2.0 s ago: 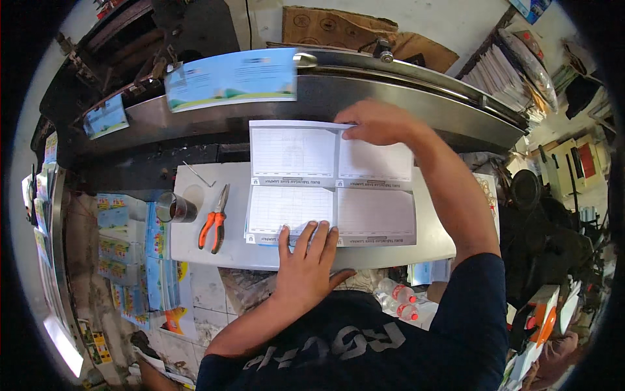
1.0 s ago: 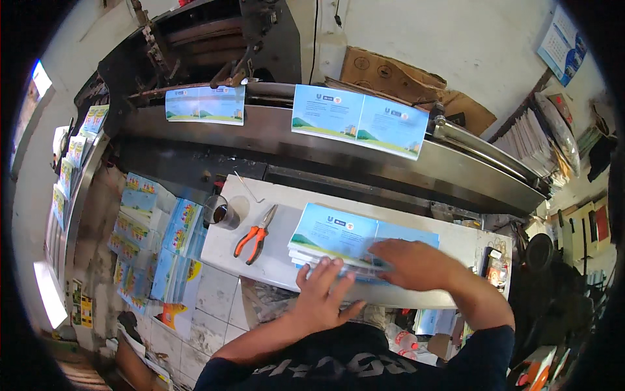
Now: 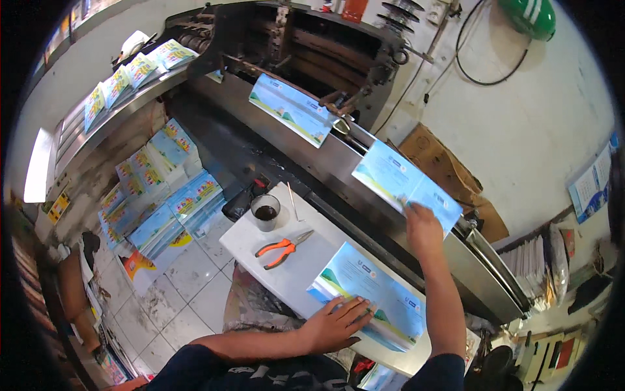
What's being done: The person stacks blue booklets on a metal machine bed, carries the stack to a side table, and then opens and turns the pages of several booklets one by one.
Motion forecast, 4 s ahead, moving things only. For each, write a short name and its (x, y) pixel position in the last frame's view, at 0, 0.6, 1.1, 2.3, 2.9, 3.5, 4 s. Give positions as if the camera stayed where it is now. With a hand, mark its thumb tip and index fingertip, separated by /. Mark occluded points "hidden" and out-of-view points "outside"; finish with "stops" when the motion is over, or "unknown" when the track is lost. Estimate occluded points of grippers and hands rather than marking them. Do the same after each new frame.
blue booklet: (373, 293) (386, 287) (395, 269) (318, 115) stops
blue booklet: hidden hidden hidden (374, 286) (406, 181) (287, 108) (287, 108)
blue booklet: hidden hidden hidden hidden (372, 292) (371, 289) (392, 264)
right hand: (411, 223)/(407, 207) (421, 284)/(418, 273) (442, 249)/(445, 243) (404, 294)/(401, 279) (423, 204)/(417, 185) (386, 324)/(388, 293) (441, 249)/(440, 240)

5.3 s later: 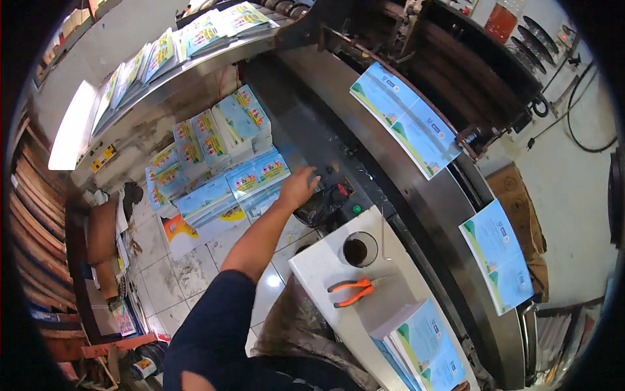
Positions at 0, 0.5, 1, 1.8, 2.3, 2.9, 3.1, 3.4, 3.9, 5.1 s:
blue booklet: (430, 347) (430, 347) (430, 347) (416, 339) (425, 327) (574, 233) (507, 245) (497, 260) stops
blue booklet: hidden hidden hidden hidden hidden (439, 359) (439, 359) (439, 359) (435, 358) (500, 254)
left hand: (316, 178)/(312, 168) (331, 177)/(336, 168) (333, 179)/(337, 167) outside/(399, 384) (380, 384)/(405, 371) (382, 381)/(406, 367) (384, 383)/(409, 369) (383, 380)/(406, 365) (388, 377)/(410, 362) (384, 379)/(407, 370)
right hand: (464, 382)/(467, 382) (473, 356)/(478, 358) (461, 377)/(467, 377) (419, 380)/(426, 362) (469, 329)/(470, 317) (559, 303)/(571, 283) (513, 284)/(518, 267) (433, 355)/(446, 336) (448, 365)/(446, 352) (414, 379)/(423, 364)

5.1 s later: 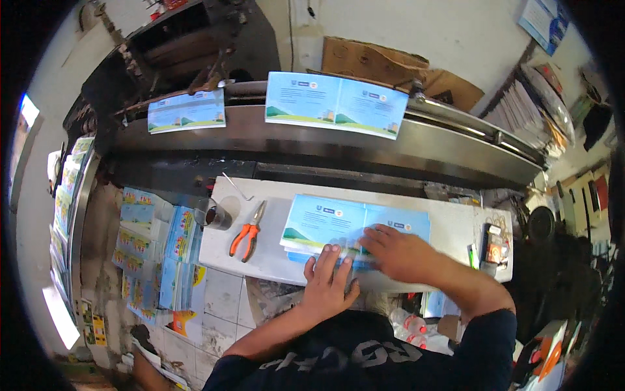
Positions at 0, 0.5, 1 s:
blue booklet: (356, 228) (354, 169) (338, 105)
left hand: (355, 282)/(349, 259) (359, 282)/(359, 253) (361, 275)/(365, 251)
right hand: (373, 260)/(365, 241) (410, 128)/(402, 116) (372, 136)/(356, 121)

